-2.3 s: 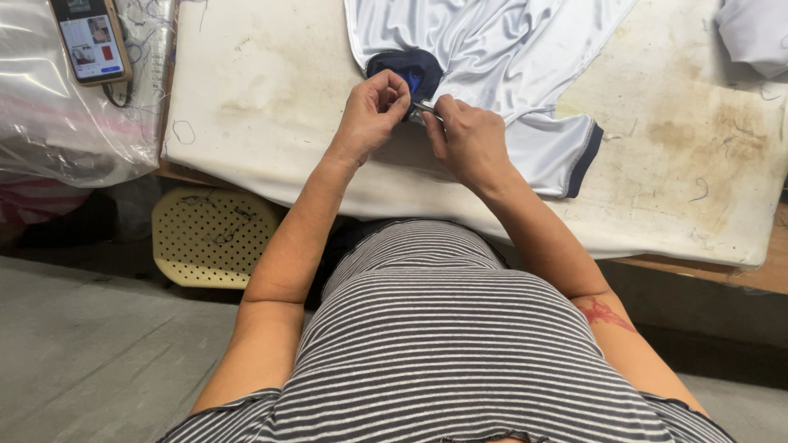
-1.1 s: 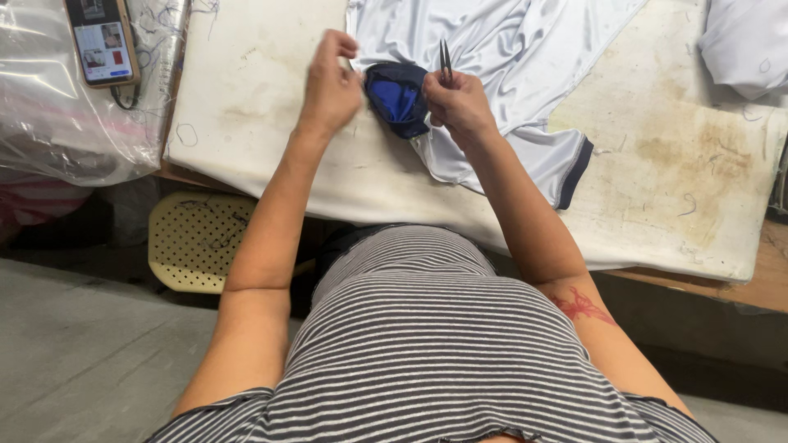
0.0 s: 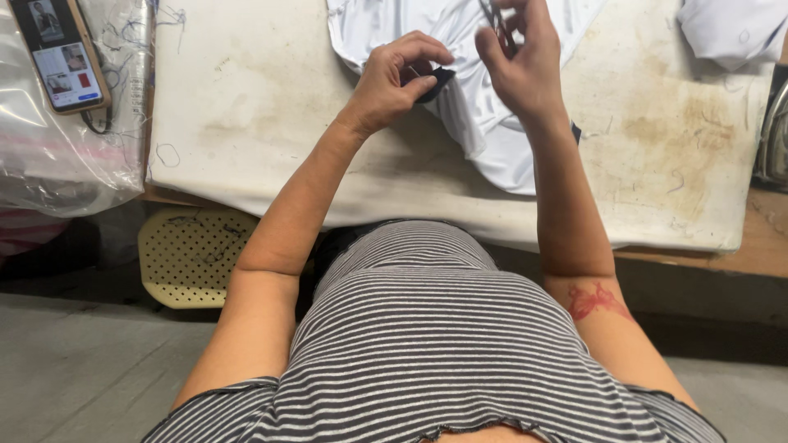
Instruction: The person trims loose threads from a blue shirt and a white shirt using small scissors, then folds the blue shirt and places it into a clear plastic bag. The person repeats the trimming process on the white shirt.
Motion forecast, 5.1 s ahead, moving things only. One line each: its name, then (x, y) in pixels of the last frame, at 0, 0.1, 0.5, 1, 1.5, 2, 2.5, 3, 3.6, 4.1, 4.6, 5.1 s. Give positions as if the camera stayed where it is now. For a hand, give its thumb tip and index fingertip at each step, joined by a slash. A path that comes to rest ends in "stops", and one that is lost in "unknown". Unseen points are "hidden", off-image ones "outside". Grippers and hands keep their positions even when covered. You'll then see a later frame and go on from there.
white shirt with navy collar and cuffs: (474, 55) (471, 50) (479, 40) (470, 69) (463, 97) (462, 91) (466, 80) (463, 79) (464, 78) (473, 72) (476, 79) (475, 55)
small metal thread scissors: (497, 25) (503, 62) (455, 69) (510, 117) (549, 184) (431, 103) (428, 89) (424, 96) (425, 97) (555, 106) (534, 106) (441, 77)
left hand: (435, 85)/(451, 64) (427, 83)/(444, 51) (425, 79)/(446, 43) (320, 163)/(308, 157) (377, 159)/(367, 139) (388, 115)/(390, 92) (402, 95)/(401, 79) (409, 96)/(407, 83) (411, 95)/(409, 82) (390, 185)/(382, 157) (402, 102)/(384, 98) (404, 80)/(392, 70)
right hand: (485, 28)/(492, 23) (475, 55)/(488, 52) (447, 69)/(458, 75) (482, 123)/(504, 111) (542, 185)/(561, 186) (420, 101)/(410, 89) (434, 85)/(428, 104) (429, 90)/(424, 112) (432, 87)/(427, 111) (546, 103)/(559, 100) (515, 100)/(526, 100) (446, 68)/(435, 80)

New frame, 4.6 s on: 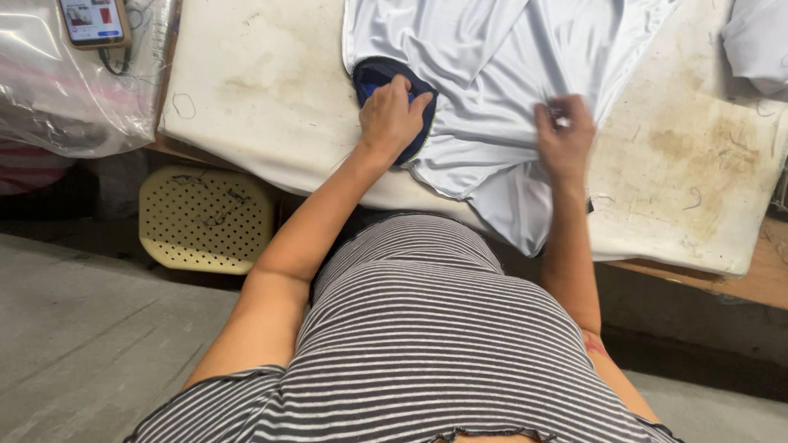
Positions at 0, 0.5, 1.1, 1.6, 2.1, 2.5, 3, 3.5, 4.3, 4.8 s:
white shirt with navy collar and cuffs: (505, 80) (508, 55) (522, 48) (520, 52) (518, 54) (523, 51) (524, 49) (514, 79) (512, 66) (543, 62)
small metal thread scissors: (558, 116) (471, 74) (470, 72) (479, 67) (474, 73) (485, 65) (483, 70) (608, 82) (473, 144) (571, 103)
left hand: (425, 95)/(407, 89) (431, 72)/(420, 61) (447, 71)/(447, 55) (453, 72)/(453, 55) (450, 72)/(450, 54) (455, 70)/(456, 51) (455, 67)/(460, 52) (369, 126)/(375, 108) (385, 132)/(383, 125) (388, 30)/(406, 1)
right hand: (539, 107)/(550, 108) (477, 65)/(464, 76) (477, 68)/(462, 85) (488, 66)/(473, 85) (479, 73)/(467, 86) (492, 69)/(477, 84) (490, 68)/(487, 81) (595, 78)/(627, 71) (463, 139)/(457, 130) (550, 111)/(551, 111)

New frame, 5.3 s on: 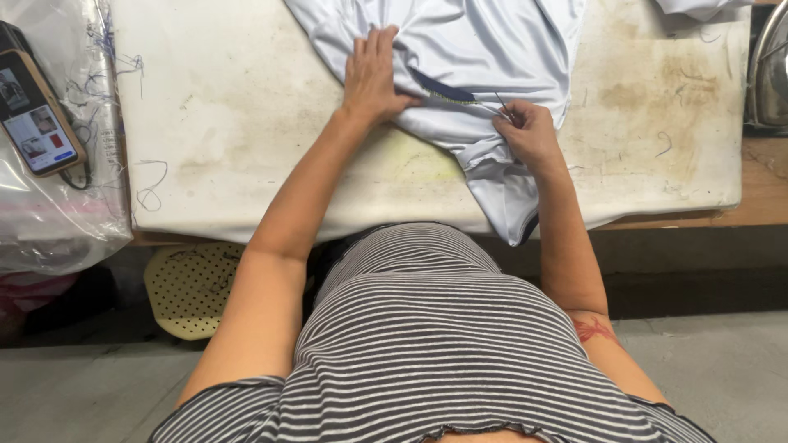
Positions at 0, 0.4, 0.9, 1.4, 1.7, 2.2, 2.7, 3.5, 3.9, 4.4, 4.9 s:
white shirt with navy collar and cuffs: (468, 68) (441, 89) (451, 91) (435, 99) (436, 101) (442, 94) (439, 90) (440, 96) (443, 95) (445, 87) (438, 90)
small metal thread scissors: (506, 111) (501, 107) (432, 87) (449, 55) (434, 64) (449, 112) (445, 114) (448, 114) (430, 104) (408, 106) (439, 105)
left hand: (418, 102)/(390, 28) (390, 145)/(386, 138) (389, 134)/(375, 140) (378, 143)/(387, 139) (401, 127)/(410, 121) (412, 135)/(423, 112) (417, 135)/(428, 108) (417, 139)/(432, 107) (384, 155)/(391, 115) (396, 126)/(385, 118) (390, 118)/(397, 114)
right hand: (496, 120)/(498, 121) (491, 120)/(490, 98) (406, 117)/(408, 113) (415, 72)/(422, 70) (402, 93)/(407, 90) (449, 116)/(464, 111) (432, 120)/(450, 116) (446, 120)/(469, 120) (418, 124)/(415, 114) (403, 120)/(400, 119) (419, 100)/(427, 109)

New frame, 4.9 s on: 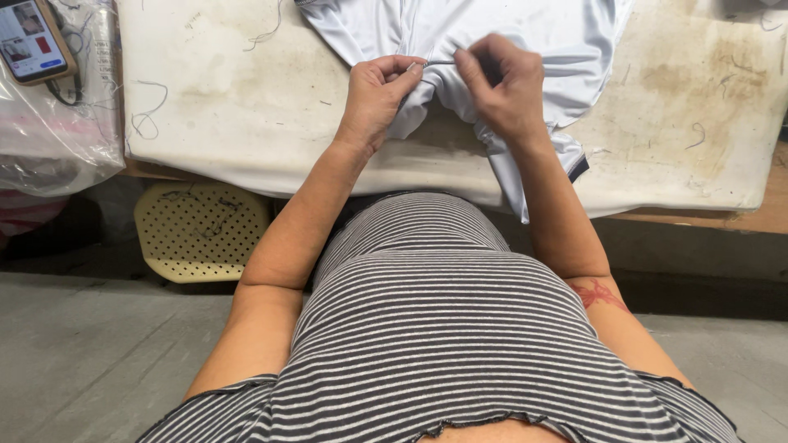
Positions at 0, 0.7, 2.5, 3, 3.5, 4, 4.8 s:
white shirt with navy collar and cuffs: (478, 43) (480, 48) (464, 73) (437, 71) (423, 55) (406, 36) outside
small metal thread scissors: (478, 59) (451, 65) (627, 123) (606, 151) (559, 92) (481, 89) (442, 34)
left hand: (420, 68)/(428, 65) (424, 69)/(431, 65) outside outside unknown
right hand: (457, 50)/(463, 62) (447, 67)/(457, 78) (598, 132)/(608, 131) (587, 143)/(590, 143) (548, 93)/(543, 89) (468, 102)/(464, 81) (421, 49)/(422, 56)

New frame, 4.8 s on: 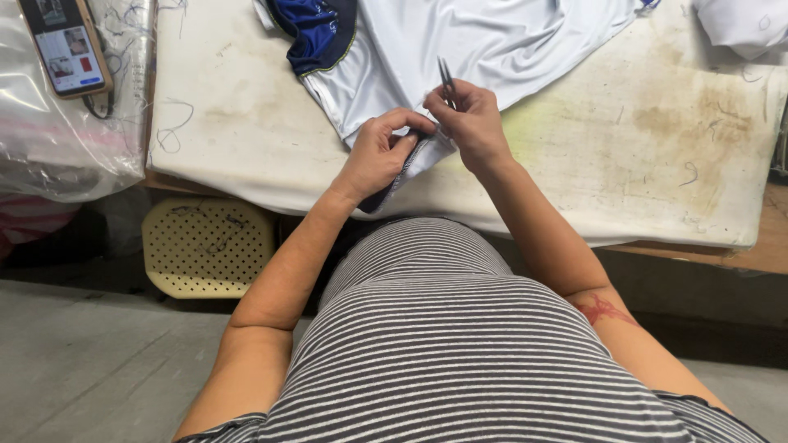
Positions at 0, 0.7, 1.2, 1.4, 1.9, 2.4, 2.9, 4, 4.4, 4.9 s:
white shirt with navy collar and cuffs: (449, 49) (443, 37) (439, 33) (448, 23) (446, 30) (447, 29) (447, 42) (445, 36) (444, 31) (446, 22)
small metal thread scissors: (448, 84) (431, 111) (424, 103) (421, 104) (419, 112) (411, 115) (449, 93) (473, 69) (453, 106) (447, 97)
left hand: (417, 134)/(431, 122) (398, 134)/(410, 102) (391, 132)/(401, 91) (388, 132)/(379, 79) (386, 111)/(392, 105) (387, 112)/(393, 110) (391, 118)/(397, 112) (424, 121)/(442, 103) (426, 118)/(445, 92) (429, 113)/(450, 84)
right hand: (429, 96)/(429, 102) (413, 110)/(423, 131) (414, 120)/(415, 114) (408, 117)/(406, 116) (413, 119)/(423, 105) (404, 119)/(416, 108) (440, 99)/(440, 92) (480, 81)/(470, 82) (463, 106)/(463, 119) (455, 97)/(456, 110)

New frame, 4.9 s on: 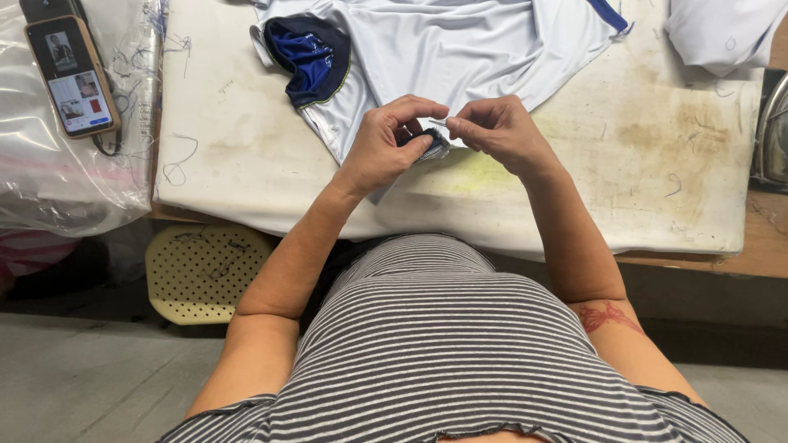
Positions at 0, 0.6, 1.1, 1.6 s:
small metal thread scissors: (445, 123) (465, 104) (443, 122) (444, 117)
left hand: (429, 139)/(447, 113) (434, 134)/(433, 119) (426, 121)/(429, 113) (428, 117)/(432, 110)
right hand: (452, 123)/(453, 135) (457, 114)/(447, 113) (452, 121)/(451, 131) (451, 114)/(451, 124)

